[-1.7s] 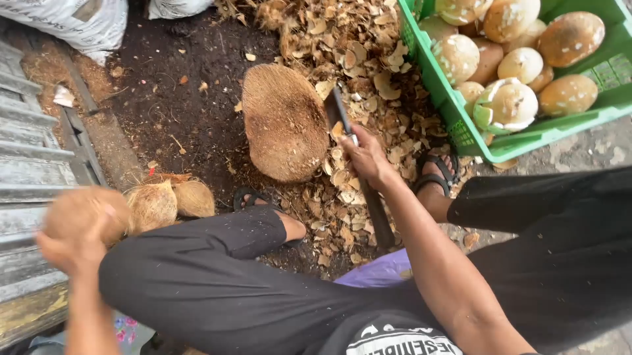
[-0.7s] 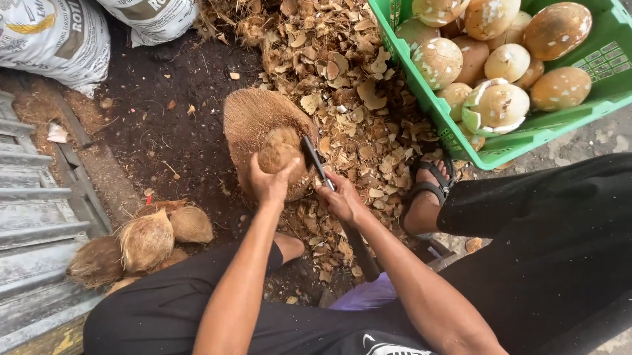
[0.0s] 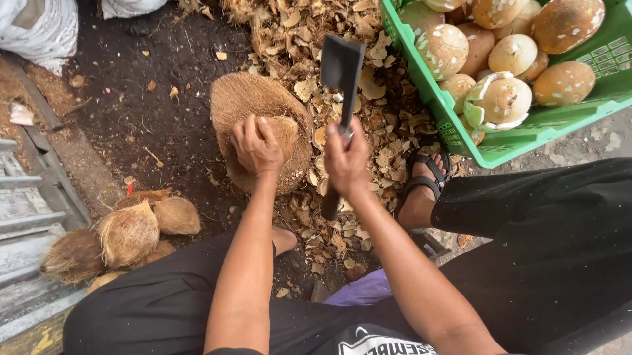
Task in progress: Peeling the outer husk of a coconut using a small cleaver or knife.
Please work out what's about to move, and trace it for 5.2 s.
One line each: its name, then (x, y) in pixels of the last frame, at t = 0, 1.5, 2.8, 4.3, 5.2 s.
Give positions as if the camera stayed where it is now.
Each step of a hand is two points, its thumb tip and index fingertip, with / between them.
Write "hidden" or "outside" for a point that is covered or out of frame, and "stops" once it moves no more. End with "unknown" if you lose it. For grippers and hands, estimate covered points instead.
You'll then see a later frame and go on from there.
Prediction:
brown coconut: (272, 138) (260, 159) (261, 163) (265, 141) (279, 152)
small cleaver with long handle: (343, 130) (312, 173) (339, 167) (342, 162) (342, 162)
left hand: (263, 121)/(258, 119) (240, 143)/(236, 135) (232, 149)/(232, 146) (281, 124)/(264, 127) (295, 166)/(273, 123)
right hand: (330, 128)/(325, 131) (300, 182)/(306, 186) (320, 162)/(330, 154) (309, 206)/(310, 202) unknown

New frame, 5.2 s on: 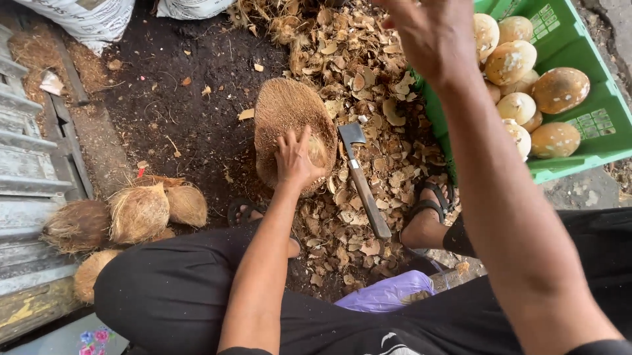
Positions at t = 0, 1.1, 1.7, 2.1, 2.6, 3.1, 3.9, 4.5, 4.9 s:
small cleaver with long handle: (359, 177) (376, 147) (360, 171) (363, 163) (374, 153) (353, 171) (354, 168) (364, 150) (351, 163)
left hand: (319, 169)/(307, 126) (306, 135)/(294, 135) (300, 126)/(294, 135) (295, 124)/(295, 136) (294, 125)/(296, 135) (297, 125)/(297, 134) (297, 126)/(298, 135) (300, 130)/(298, 136) (302, 130)/(299, 136)

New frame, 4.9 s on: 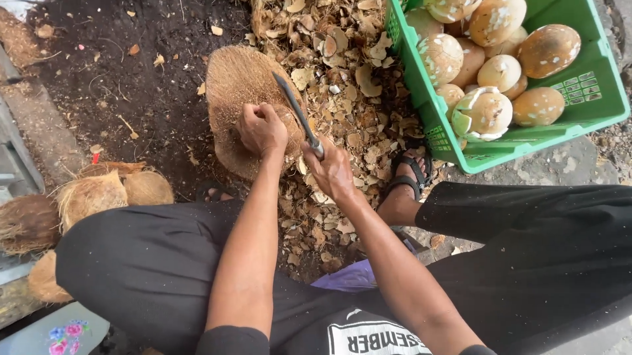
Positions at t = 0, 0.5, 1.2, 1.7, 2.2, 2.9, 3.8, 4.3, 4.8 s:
brown coconut: (275, 126) (276, 135) (269, 148) (274, 150) (244, 134) (268, 134) (268, 138) stops
small cleaver with long handle: (317, 149) (324, 158) (324, 165) (315, 167) (314, 167) (355, 155) (327, 145) (311, 159) (312, 160)
round coconut shell piece: hidden hidden (306, 127) (300, 128) (299, 128) (326, 87) (313, 81) (304, 77) (304, 77)
left hand: (263, 111)/(262, 118) (265, 110)/(265, 117) (264, 121)/(257, 126) (292, 146)/(268, 128) (251, 122)/(222, 115) (276, 143)/(248, 110) (257, 118)/(260, 117) stops
right hand: (303, 149)/(312, 166) (311, 152)/(318, 165) (314, 171)/(321, 181) (306, 176)/(311, 180) (307, 174)/(312, 178) (342, 151)/(342, 162) (311, 143)/(313, 160) (302, 155)/(302, 171) (300, 157)/(304, 171)

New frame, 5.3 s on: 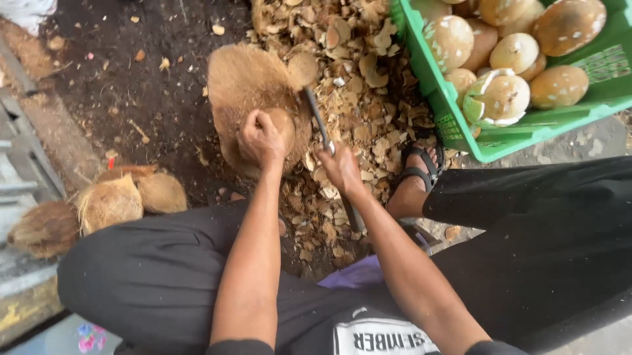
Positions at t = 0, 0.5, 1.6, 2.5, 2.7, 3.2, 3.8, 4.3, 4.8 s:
small cleaver with long handle: (331, 153) (319, 145) (319, 143) (315, 142) (326, 151) (332, 150) (348, 110) (335, 127) (328, 155)
left hand: (256, 109)/(262, 110) (263, 108)/(261, 107) (262, 107)/(261, 110) (260, 111)/(258, 115) (256, 112)/(253, 116) (258, 114)/(255, 118) (263, 109)/(265, 111) (264, 111)/(264, 113) (279, 113)/(266, 113)
right hand: (317, 148)/(319, 156) (308, 141)/(313, 155) (306, 137)/(313, 157) (302, 142)/(307, 159) (310, 152)/(316, 162) (316, 142)/(317, 155) (322, 105)/(328, 131) (311, 130)/(311, 151) (312, 152)/(316, 156)

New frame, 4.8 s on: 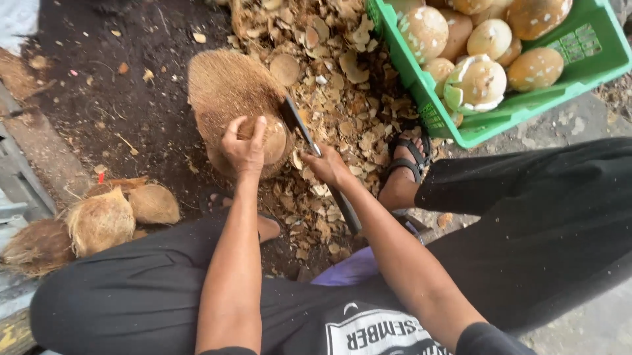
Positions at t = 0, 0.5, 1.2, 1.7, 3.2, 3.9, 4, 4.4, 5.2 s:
small cleaver with long handle: (318, 158) (322, 133) (315, 155) (315, 158) (325, 129) (321, 122) (318, 126) (318, 164) (321, 140)
left hand: (267, 119)/(255, 120) (254, 116)/(255, 123) (252, 116)/(254, 122) (257, 117)/(255, 126) (253, 117)/(258, 116) (254, 119)/(259, 120) (254, 119)/(259, 120) (263, 114)/(254, 118) (258, 121)/(255, 126)
right hand: (302, 155)/(307, 159) (305, 130)/(309, 140) (296, 153)/(306, 165) (298, 156)/(300, 163) (303, 133)/(304, 152) (298, 124)/(306, 144) (298, 132)/(306, 153) (304, 164)/(306, 171) (303, 141)/(309, 155)

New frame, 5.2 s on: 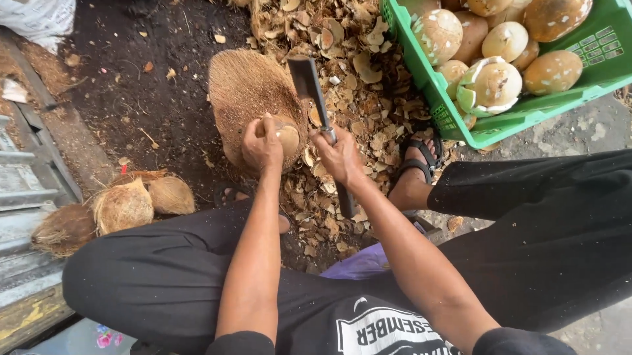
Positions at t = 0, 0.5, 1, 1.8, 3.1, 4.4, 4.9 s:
small cleaver with long handle: (329, 136) (325, 139) (323, 153) (327, 135) (332, 122) (316, 155) (313, 150)
left hand: (270, 117)/(267, 123) (270, 118)/(268, 125) (271, 117)/(267, 125) (266, 121)/(263, 126) (263, 106)/(265, 113) stops
right hand: (312, 137)/(317, 150) (312, 137)/(319, 155) (309, 150)/(316, 163) (308, 140)/(313, 155) (310, 123)/(313, 144) (305, 156)/(310, 164) (304, 147)/(308, 158)

